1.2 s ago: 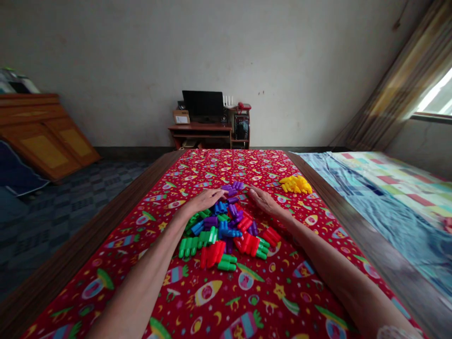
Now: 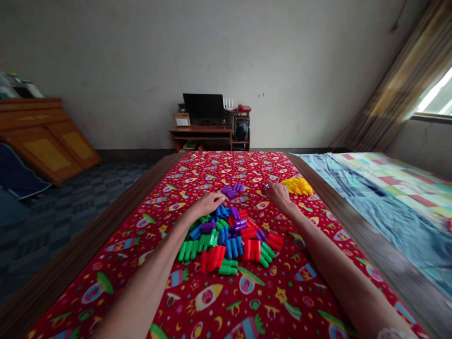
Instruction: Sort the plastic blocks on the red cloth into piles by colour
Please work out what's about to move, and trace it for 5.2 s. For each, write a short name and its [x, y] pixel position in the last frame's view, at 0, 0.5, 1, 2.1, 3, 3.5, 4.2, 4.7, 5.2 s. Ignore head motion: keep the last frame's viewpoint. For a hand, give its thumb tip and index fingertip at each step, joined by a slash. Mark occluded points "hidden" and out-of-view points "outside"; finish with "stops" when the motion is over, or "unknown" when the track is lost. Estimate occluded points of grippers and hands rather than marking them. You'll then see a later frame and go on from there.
purple block: [239, 187] [239, 188] [259, 183] [259, 183] hidden hidden hidden hidden hidden
purple block: hidden [216, 206] [216, 206] [216, 206] [216, 206] [216, 206] [222, 189] [235, 178] [261, 185]
purple block: [234, 213] [234, 213] [234, 213] [234, 213] [239, 194] [256, 188] hidden hidden hidden
left hand: [226, 198]/[228, 204] [220, 195]/[222, 200] [219, 195]/[221, 200] [219, 196]/[221, 201] [220, 195]/[223, 200] [221, 195]/[224, 196] [213, 184]/[221, 188] [228, 203]/[226, 203] [226, 202]/[229, 192]
right hand: [268, 188]/[266, 189] [240, 193]/[236, 189] [236, 192]/[231, 184] [230, 198]/[226, 197] [238, 199]/[236, 198] [249, 179]/[249, 181] [220, 197]/[223, 194] [232, 178]/[232, 183] [263, 179]/[264, 187]

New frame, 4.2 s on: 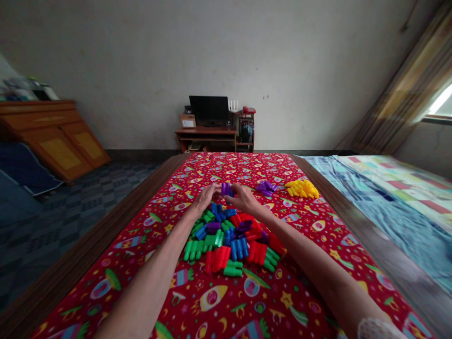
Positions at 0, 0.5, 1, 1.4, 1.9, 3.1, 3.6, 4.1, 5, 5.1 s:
purple block: [213, 227] [213, 227] [213, 227] [213, 227] [222, 202] hidden hidden hidden hidden hidden
purple block: [244, 226] [244, 226] [244, 226] [244, 226] [244, 226] [239, 196] [268, 186] hidden hidden hidden
purple block: [227, 190] [240, 179] [266, 186] hidden hidden hidden hidden hidden hidden hidden
left hand: [218, 184]/[226, 188] [233, 203]/[231, 204] [231, 202]/[233, 193] [215, 208]/[216, 205] [219, 204]/[221, 202] [239, 202]/[235, 190] [247, 241]/[250, 229] unknown
right hand: [225, 197]/[228, 195] [237, 179]/[237, 184] [268, 181]/[269, 188] [253, 178]/[255, 186] [229, 198]/[229, 202] [243, 191]/[243, 194] [274, 178]/[273, 183] [260, 173]/[261, 180] [281, 175]/[279, 177] [284, 179]/[282, 182]

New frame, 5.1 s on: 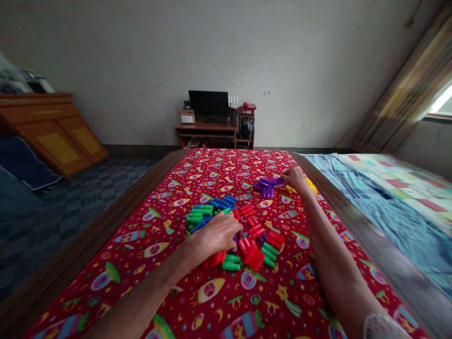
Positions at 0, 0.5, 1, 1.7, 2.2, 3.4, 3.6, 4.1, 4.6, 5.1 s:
purple block: [261, 239] [261, 239] [261, 239] [261, 239] [257, 233] [275, 189] [284, 199] [282, 195] [281, 192] [273, 193]
left hand: [234, 245]/[238, 238] [234, 244]/[233, 239] [235, 196]/[235, 190] [252, 235]/[256, 231] [256, 236]/[262, 229] [215, 193]/[216, 190] [210, 191]/[213, 190] [216, 195]/[225, 197] [211, 191]/[220, 198] [210, 190]/[220, 197]
right hand: [283, 177]/[281, 179] [277, 177]/[271, 178] [234, 197]/[231, 197] [273, 177]/[274, 181] [275, 177]/[274, 180] [275, 184]/[271, 183] [258, 179]/[258, 185] [245, 189]/[241, 188] [281, 196]/[278, 190] [276, 195]/[274, 193]

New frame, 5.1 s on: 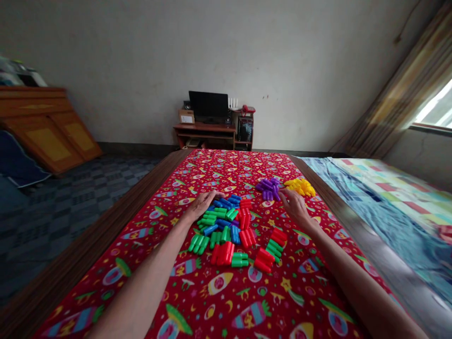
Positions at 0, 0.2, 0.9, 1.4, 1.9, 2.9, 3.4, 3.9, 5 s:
green three-prong block: [274, 250] [274, 250] [261, 247] [275, 262] [275, 262] [275, 262] [275, 262] [275, 262] hidden
red block: [244, 218] [244, 218] [244, 218] [244, 218] [244, 218] [244, 218] [244, 218] [244, 218] [264, 239]
left hand: [216, 190]/[225, 196] [217, 191]/[224, 195] [231, 202]/[235, 205] [239, 210]/[245, 213] [238, 208]/[243, 211] [238, 208]/[243, 210] [237, 208]/[242, 211] [237, 208]/[243, 210] [270, 244]/[274, 235]
right hand: [279, 195]/[276, 194] [274, 212]/[267, 206] [236, 210]/[230, 200] [256, 230]/[249, 225] [313, 204]/[308, 202] [298, 203]/[293, 198] [258, 227]/[250, 221] [290, 203]/[286, 202] [310, 205]/[313, 203]

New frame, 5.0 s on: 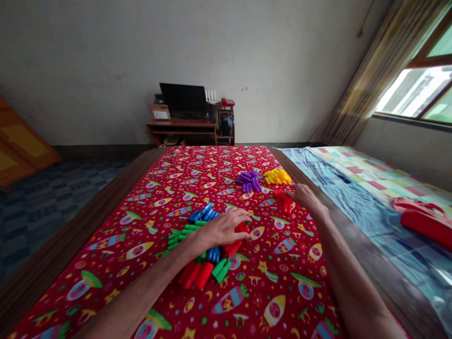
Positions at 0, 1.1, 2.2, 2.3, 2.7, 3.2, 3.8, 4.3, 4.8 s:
red three-prong block: [196, 275] [196, 275] [196, 275] [196, 275] [196, 275] [196, 275] [196, 275] [196, 275] [197, 260]
red three-prong block: [232, 246] [232, 246] [239, 216] [240, 205] [289, 187] hidden hidden hidden hidden
red block: [242, 229] [228, 208] [286, 196] hidden hidden hidden hidden hidden hidden
left hand: [247, 233]/[252, 225] [225, 193]/[231, 189] [241, 212]/[239, 217] [239, 206]/[239, 210] [229, 238]/[234, 229] [242, 215]/[243, 194] [242, 217]/[242, 195] [218, 212]/[219, 200] [216, 203]/[217, 203]
right hand: [285, 192]/[288, 190] [230, 218]/[225, 202] [249, 202]/[245, 200] [243, 210]/[239, 208] [291, 187]/[289, 186] [277, 183]/[277, 191] [243, 211]/[244, 212] [274, 197]/[272, 201] [205, 267]/[196, 265]

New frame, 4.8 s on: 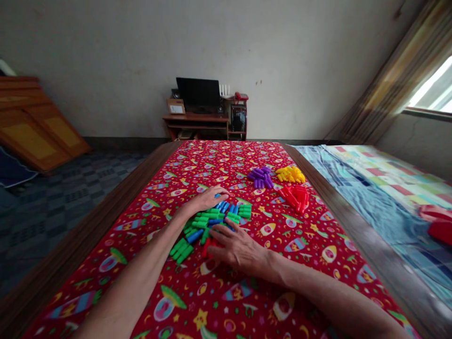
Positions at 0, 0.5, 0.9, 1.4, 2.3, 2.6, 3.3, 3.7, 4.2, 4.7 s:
red three-prong block: [209, 249] [245, 200] [298, 189] hidden hidden hidden hidden hidden hidden hidden
left hand: [228, 196]/[229, 196] [226, 196]/[228, 195] [244, 227]/[247, 221] [255, 222]/[252, 219] [250, 199]/[254, 202] [251, 200]/[255, 204] [251, 204]/[256, 207] [251, 204]/[256, 207] [238, 190]/[243, 193] [235, 191]/[240, 194]
right hand: [217, 256]/[209, 253] [247, 199]/[247, 203] [296, 183]/[297, 190] [287, 183]/[283, 186] [290, 192]/[287, 185] [277, 194]/[279, 188] [287, 192]/[288, 192] [290, 191]/[290, 189] [279, 185]/[279, 177] [250, 182]/[264, 167]

